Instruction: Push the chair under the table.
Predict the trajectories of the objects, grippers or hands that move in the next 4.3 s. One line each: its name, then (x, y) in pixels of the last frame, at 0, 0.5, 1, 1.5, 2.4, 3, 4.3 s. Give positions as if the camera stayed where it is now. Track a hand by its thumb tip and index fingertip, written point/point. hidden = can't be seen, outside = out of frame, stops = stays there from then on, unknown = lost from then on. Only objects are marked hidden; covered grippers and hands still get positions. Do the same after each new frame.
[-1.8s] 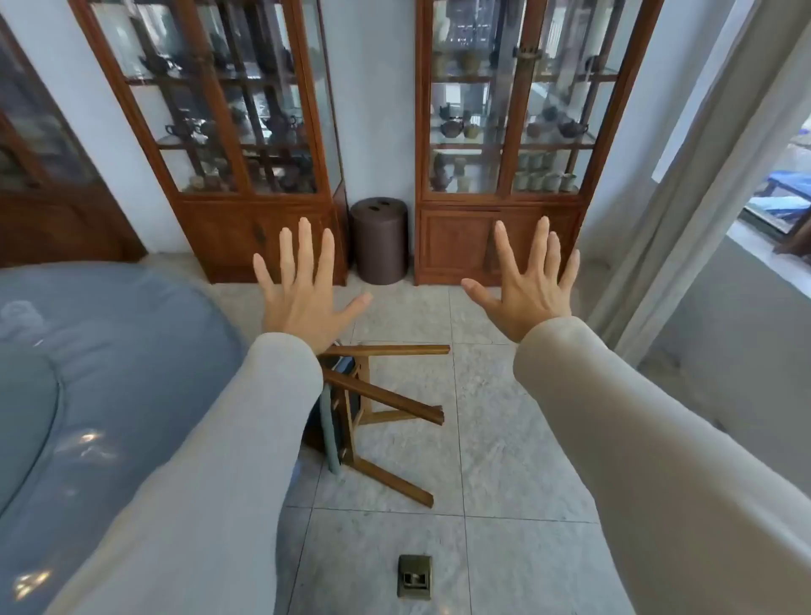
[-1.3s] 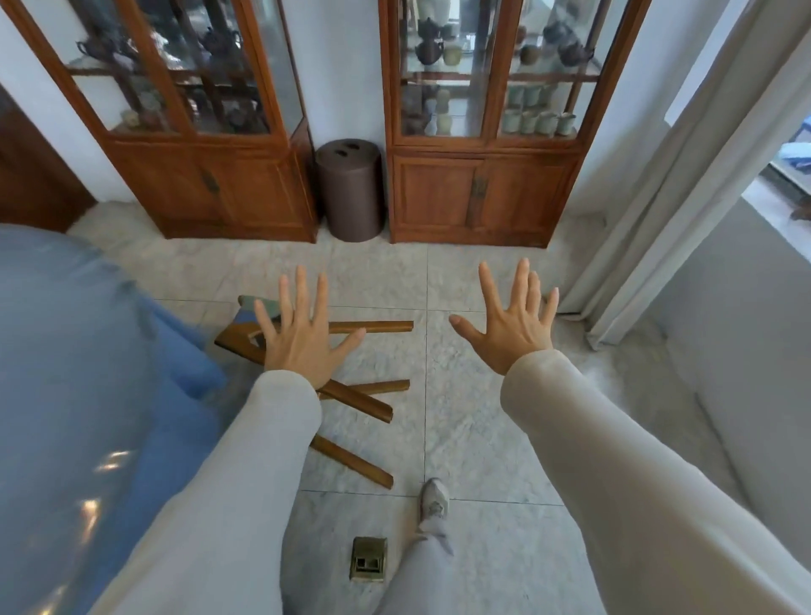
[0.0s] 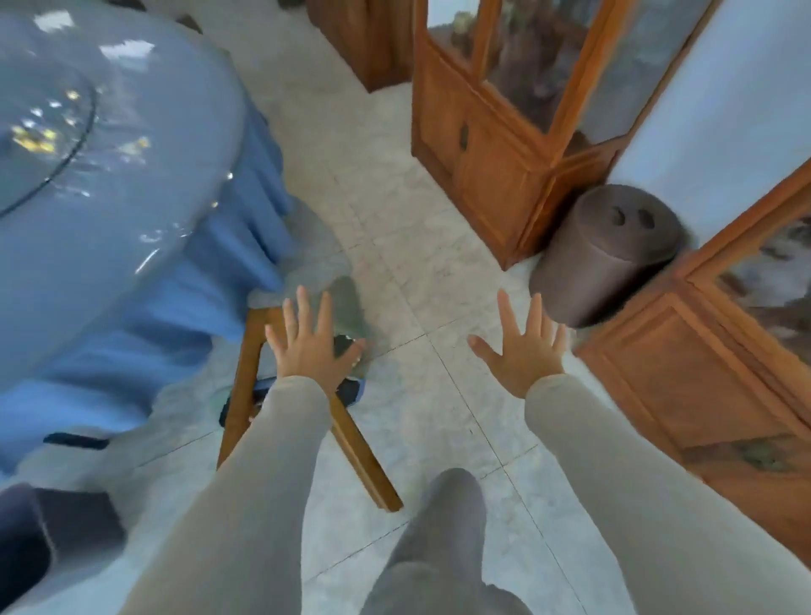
green cushioned wooden armchair: (298, 399) (298, 399) (298, 399) (301, 399) (326, 320) (371, 357) (365, 435)
left hand: (360, 337)/(325, 295) (297, 297)/(260, 283) (320, 290)/(288, 277) (334, 308)/(311, 313) (369, 250)/(340, 251) (426, 381)/(395, 372) (462, 456)/(440, 465)
right hand: (472, 331)/(505, 289) (384, 275)/(388, 239) (352, 285)/(332, 258) (344, 303)/(329, 300) (385, 242)/(375, 220) (444, 363)/(434, 346) (472, 442)/(456, 412)

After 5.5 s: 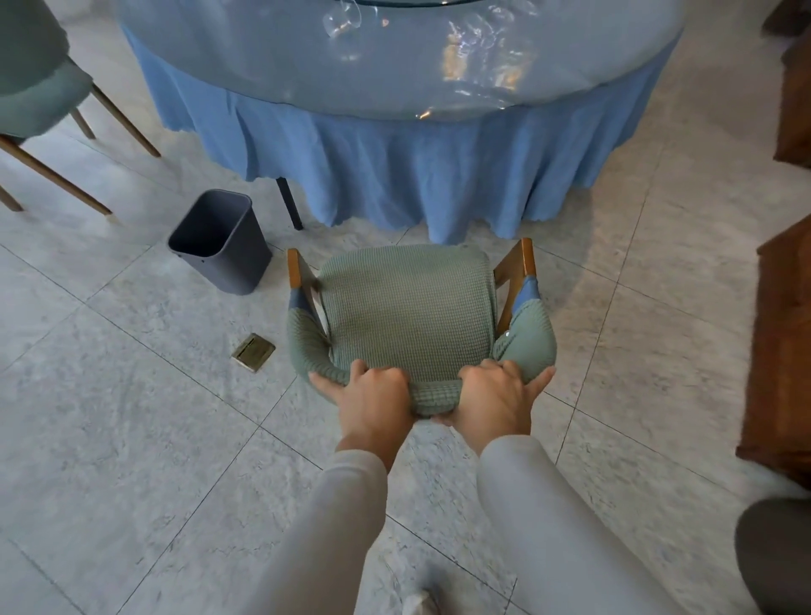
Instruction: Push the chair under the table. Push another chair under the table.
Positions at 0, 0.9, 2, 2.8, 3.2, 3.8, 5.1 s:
green cushioned wooden armchair: (412, 327) (413, 192) (404, 100) (414, 89) (413, 91) (384, 69) (384, 69)
left hand: (407, 402)/(403, 398) (410, 271)/(390, 264) (397, 178)/(385, 103) (409, 144)/(390, 81) (410, 146)/(393, 78) (491, 87)/(485, 33) outside
right hand: (430, 410)/(459, 393) (415, 275)/(436, 266) (407, 171)/(431, 97) (412, 144)/(432, 75) (413, 142)/(432, 75) (533, 90)/(579, 27) outside

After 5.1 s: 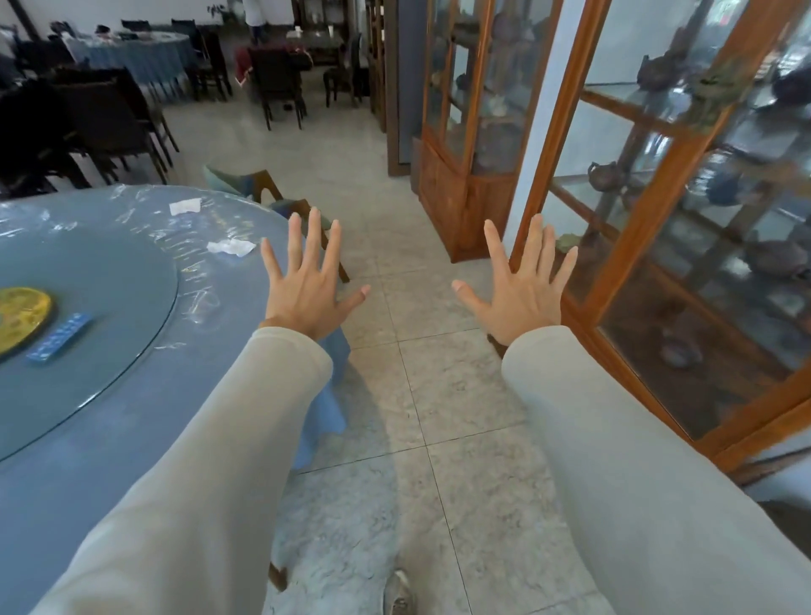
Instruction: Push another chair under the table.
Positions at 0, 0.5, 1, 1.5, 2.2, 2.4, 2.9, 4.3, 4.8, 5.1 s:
left hand: (368, 285)/(331, 225) (375, 186)/(349, 145) (395, 129)/(372, 103) (365, 108)/(347, 86) (352, 89)/(337, 73) (350, 78)/(334, 64) (326, 71)/(311, 59) (214, 78)/(196, 71) (177, 90)/(166, 87) (196, 118)/(196, 117)
right hand: (459, 279)/(496, 224) (427, 180)/(454, 138) (434, 126)/(452, 95) (399, 103)/(411, 82) (380, 79)/(388, 62) (373, 73)/(380, 57) (343, 66)/(347, 52) (217, 68)/(205, 57) (164, 78)/(143, 67) (168, 102)/(146, 95)

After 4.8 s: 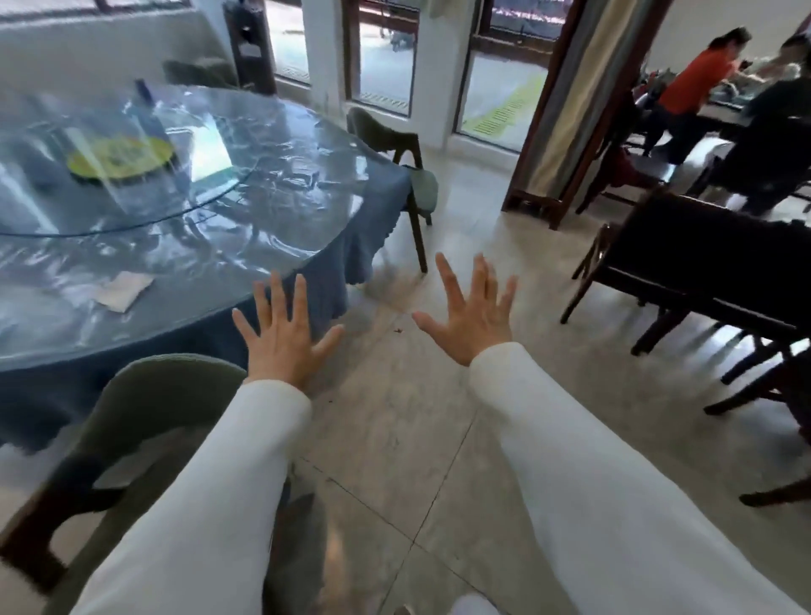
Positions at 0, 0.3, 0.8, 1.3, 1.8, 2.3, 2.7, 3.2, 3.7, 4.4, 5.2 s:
green cushioned wooden armchair: (146, 476) (146, 476) (146, 476) (183, 476) (189, 477) (210, 517) (218, 597) outside outside outside (103, 596)
left hand: (340, 324)/(297, 277) (236, 346)/(175, 320) (243, 365)/(173, 384) (227, 360)/(186, 389) (236, 366)/(197, 384) (297, 415)/(256, 420) (338, 536)/(303, 504) outside outside outside outside
right hand: (417, 306)/(444, 253) (293, 290)/(296, 242) (206, 336)/(179, 311) (202, 374)/(167, 399) (206, 378)/(188, 389) (272, 410)/(249, 418) (320, 505)/(310, 496) outside outside outside outside

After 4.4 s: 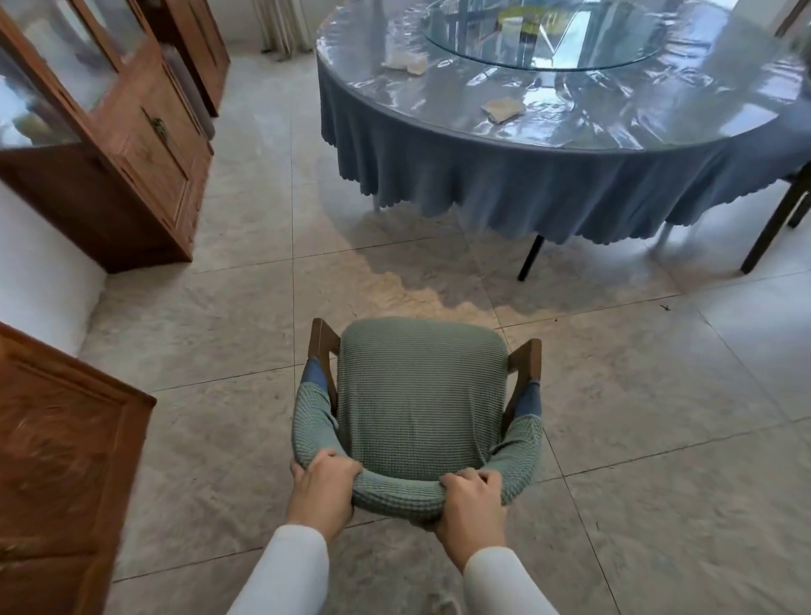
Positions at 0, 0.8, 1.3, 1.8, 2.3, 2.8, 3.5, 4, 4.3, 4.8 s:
green cushioned wooden armchair: (418, 406) (413, 275) (400, 231) (400, 196) (407, 192) (403, 195) (393, 181) (393, 164) (400, 150) (403, 152)
left hand: (338, 491)/(362, 471) (354, 315)/(368, 307) (351, 255)/(362, 252) (354, 206)/(363, 205) (369, 197)/(378, 197) (356, 198)/(357, 198) (340, 164)/(345, 163) (371, 161)/(387, 126) (379, 145)/(397, 103) (385, 140)/(402, 107)
right hand: (415, 518)/(437, 489) (404, 326)/(423, 316) (388, 266)/(406, 259) (385, 215)/(402, 212) (401, 205)/(421, 203) (406, 209)/(414, 208) (388, 183)/(391, 181) (401, 168)/(417, 123) (421, 154)/(429, 106) (417, 148)/(431, 106)

